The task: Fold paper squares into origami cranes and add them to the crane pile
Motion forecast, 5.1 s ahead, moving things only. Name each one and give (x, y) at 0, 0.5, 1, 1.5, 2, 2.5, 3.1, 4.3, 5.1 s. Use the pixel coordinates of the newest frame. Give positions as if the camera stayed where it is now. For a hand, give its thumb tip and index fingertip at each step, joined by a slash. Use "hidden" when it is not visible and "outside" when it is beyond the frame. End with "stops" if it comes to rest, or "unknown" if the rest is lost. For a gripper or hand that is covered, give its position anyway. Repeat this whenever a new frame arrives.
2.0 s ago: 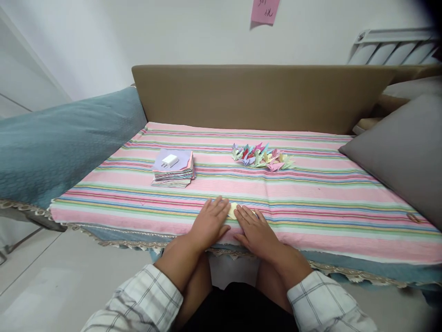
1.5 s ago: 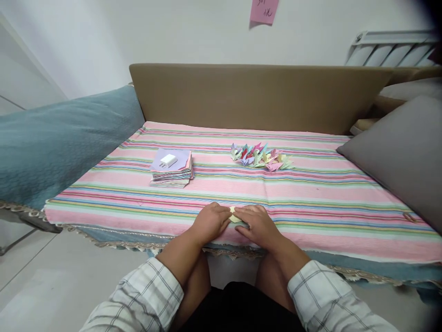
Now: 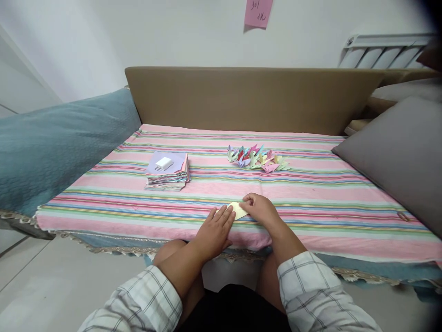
left hand: (232, 241)/(237, 214) (225, 240)/(231, 212) (235, 219)/(233, 218) (233, 215)/(230, 216) (232, 213)/(228, 216) (229, 212)/(232, 209) (220, 215)/(227, 215) (229, 218)/(233, 217) (229, 214)/(229, 212)
right hand: (242, 203)/(242, 201) (237, 235)/(233, 210) (241, 221)/(235, 212) (240, 214)/(241, 218) (241, 211)/(243, 217) (244, 212)/(242, 210) (245, 211)/(236, 205) (242, 209)/(234, 209) (234, 213)/(233, 214)

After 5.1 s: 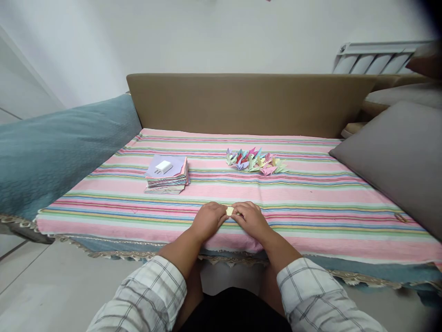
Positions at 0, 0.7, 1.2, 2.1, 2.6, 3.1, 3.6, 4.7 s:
right hand: (232, 215)/(232, 217) (233, 212)/(233, 216) (234, 212)/(233, 214) (237, 220)/(224, 214) (238, 219)/(225, 213) (246, 217)/(237, 214) (223, 234)/(225, 209) (237, 224)/(240, 206)

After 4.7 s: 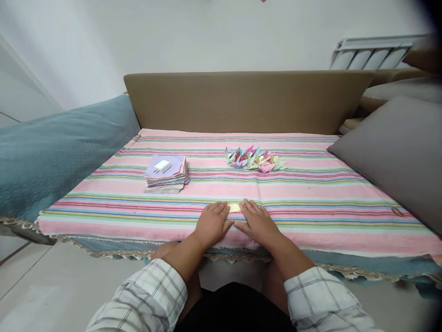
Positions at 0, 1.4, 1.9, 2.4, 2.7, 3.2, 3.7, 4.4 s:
pale yellow origami paper: (234, 207) (232, 204) (229, 202) (229, 199) (229, 199) (230, 201) (231, 202) (236, 202)
left hand: (232, 220)/(231, 209) (235, 203)/(231, 203) (233, 201)/(229, 204) (233, 200)/(228, 205) (233, 201)/(228, 207) stops
right hand: (236, 221)/(239, 204) (236, 201)/(239, 198) (233, 203)/(234, 200) (235, 203)/(232, 201) stops

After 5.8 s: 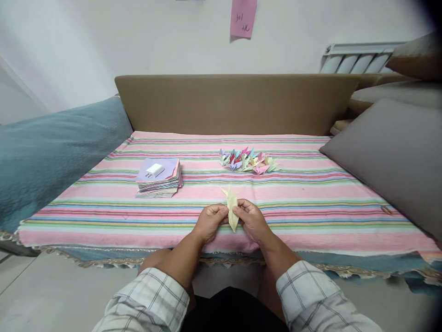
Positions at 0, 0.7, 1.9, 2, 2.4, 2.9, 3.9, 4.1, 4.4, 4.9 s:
pale yellow origami paper: (232, 209) (231, 209) (232, 210) (232, 210) (232, 212) (228, 215) (224, 224) stops
left hand: (229, 209)/(231, 213) (232, 211)/(230, 211) (229, 208)/(230, 211) (230, 208)/(230, 210) (229, 209)/(228, 209) (225, 204)/(223, 205) (228, 207)/(224, 210) (226, 204)/(221, 213) (225, 202)/(223, 210) (224, 202)/(218, 212)
right hand: (233, 209)/(233, 206) (232, 207)/(232, 206) (230, 208)/(231, 204) (230, 209)/(231, 204) (230, 208)/(231, 204) (225, 213)/(226, 209) (221, 220)/(224, 219) stops

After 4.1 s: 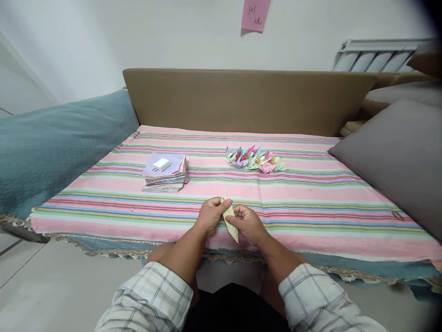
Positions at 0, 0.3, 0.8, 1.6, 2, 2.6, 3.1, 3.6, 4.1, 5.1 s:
pale yellow origami paper: (231, 221) (231, 221) (231, 221) (227, 208) (227, 209) (234, 225) (233, 222) (233, 220) (235, 221) (236, 217)
left hand: (233, 200)/(227, 209) (232, 199)/(229, 206) (231, 199)/(224, 208) (229, 197)/(223, 205) (230, 197)/(224, 205) (243, 217)/(227, 219) (242, 219)/(231, 220) (243, 217)/(232, 219) (245, 218)/(232, 220) (230, 219)/(225, 225)
right hand: (226, 217)/(229, 215) (227, 216)/(231, 215) (226, 216)/(230, 216) (228, 213)/(227, 211) (228, 212)/(229, 216) (233, 208)/(235, 207) (238, 203)/(242, 207) (239, 203)/(240, 206) (240, 202)/(244, 207) (233, 200)/(234, 199)

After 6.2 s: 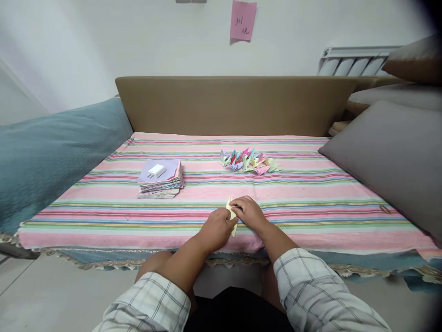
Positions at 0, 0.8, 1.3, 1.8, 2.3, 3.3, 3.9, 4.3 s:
left hand: (235, 224)/(237, 222) (234, 228)/(233, 228) (227, 222)/(233, 214) (229, 219)/(232, 216) (230, 216)/(231, 214) (231, 210)/(226, 215) (230, 211)/(225, 214) (229, 211)/(226, 211)
right hand: (232, 208)/(228, 206) (236, 205)/(232, 195) (239, 218)/(230, 212) (237, 214)/(232, 214) (238, 215)/(232, 214) (234, 210)/(236, 214) stops

